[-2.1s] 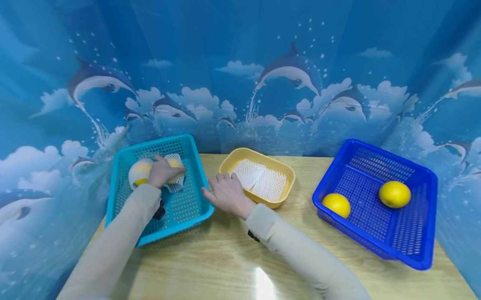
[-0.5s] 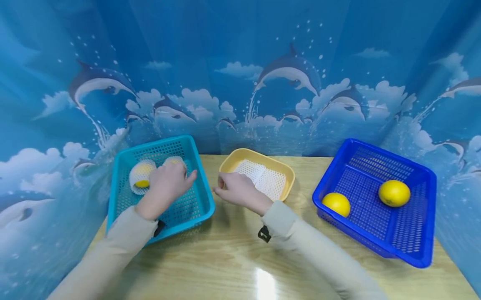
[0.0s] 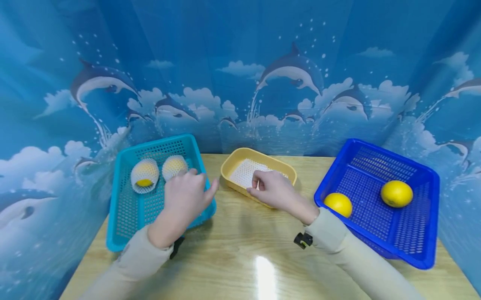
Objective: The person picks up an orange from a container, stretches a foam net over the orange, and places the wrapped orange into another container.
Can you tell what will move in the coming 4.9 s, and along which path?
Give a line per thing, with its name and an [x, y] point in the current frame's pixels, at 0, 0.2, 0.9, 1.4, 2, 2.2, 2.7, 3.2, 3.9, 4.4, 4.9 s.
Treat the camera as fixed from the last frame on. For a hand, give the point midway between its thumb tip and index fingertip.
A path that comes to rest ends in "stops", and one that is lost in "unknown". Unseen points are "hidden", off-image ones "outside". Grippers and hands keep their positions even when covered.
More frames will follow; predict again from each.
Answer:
orange: [337, 206] [337, 206] [337, 206] [337, 206] [337, 205] [337, 205] [338, 205] [342, 201] [348, 186] [343, 184] [327, 197]
left hand: [207, 187] [226, 188] [275, 182] [311, 187] [321, 201] [321, 201] [321, 201] [321, 202] [321, 202] [318, 206] [304, 221]
right hand: [250, 190] [271, 192] [327, 182] [339, 193] [338, 205] [337, 206] [336, 208] [339, 204] [342, 187] [337, 185] [321, 198]

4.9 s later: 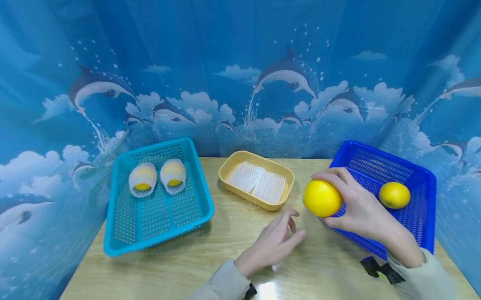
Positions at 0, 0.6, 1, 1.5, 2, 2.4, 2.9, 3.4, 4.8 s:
orange: [322, 197] [289, 220] [272, 231] [265, 237] [265, 242] stops
left hand: [302, 223] [279, 232] [268, 236] [269, 237] [269, 242] stops
right hand: [317, 199] [287, 223] [272, 234] [265, 238] [271, 237] [272, 237] [275, 234] [277, 225] [253, 182]

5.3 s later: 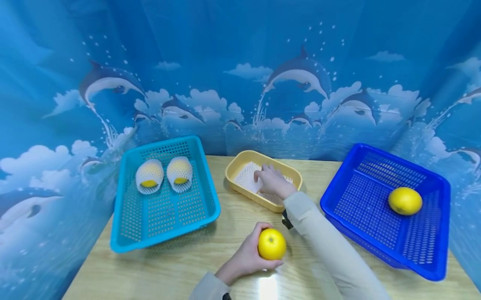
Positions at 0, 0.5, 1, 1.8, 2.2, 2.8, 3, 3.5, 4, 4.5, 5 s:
white foam net: [249, 177] [249, 175] [249, 171] [259, 165] [266, 180] [266, 208] [266, 214] [264, 230] [272, 240] [276, 241] [275, 243]
left hand: [278, 245] [278, 245] [278, 245] [279, 248] [277, 244] [252, 218] [247, 211] [248, 215] [260, 221] [260, 226] [254, 225]
right hand: [257, 188] [257, 180] [262, 169] [273, 170] [281, 190] [280, 217] [279, 223] [275, 241] [281, 219] [282, 221] [287, 223]

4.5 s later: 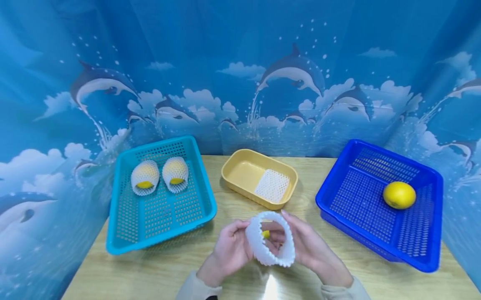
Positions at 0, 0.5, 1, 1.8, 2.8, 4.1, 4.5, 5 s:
left hand: [256, 224] [249, 224] [249, 216] [247, 222] [248, 223] [268, 239] [268, 237] [264, 236]

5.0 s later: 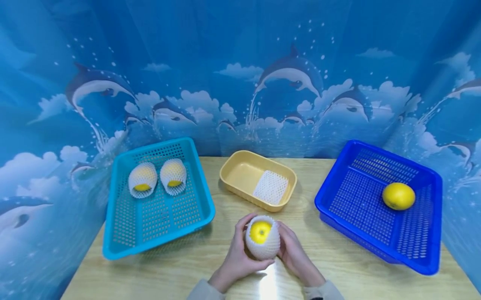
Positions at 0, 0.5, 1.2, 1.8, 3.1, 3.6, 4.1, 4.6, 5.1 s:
orange: [262, 236] [263, 238] [263, 238] [261, 238] [260, 236] [265, 234] [265, 231] [268, 230] [270, 229]
left hand: [263, 239] [267, 241] [266, 240] [265, 243] [262, 238] [262, 232] [255, 228] stops

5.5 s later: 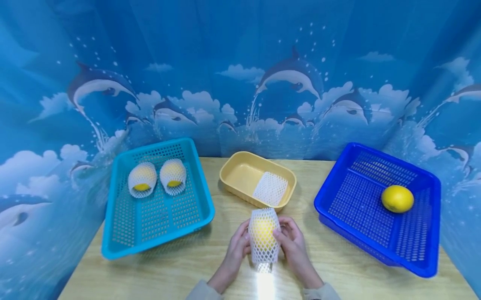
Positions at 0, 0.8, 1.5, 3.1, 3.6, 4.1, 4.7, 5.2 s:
orange: [264, 232] [254, 237] [212, 239] hidden hidden hidden [148, 210] hidden
white foam net: [264, 236] [256, 241] [213, 247] hidden hidden hidden [152, 221] [152, 221]
left hand: [251, 225] [256, 227] [215, 231] unknown
right hand: [274, 226] [269, 226] [237, 202] [209, 190] [208, 191] [208, 191] [208, 194] [221, 195]

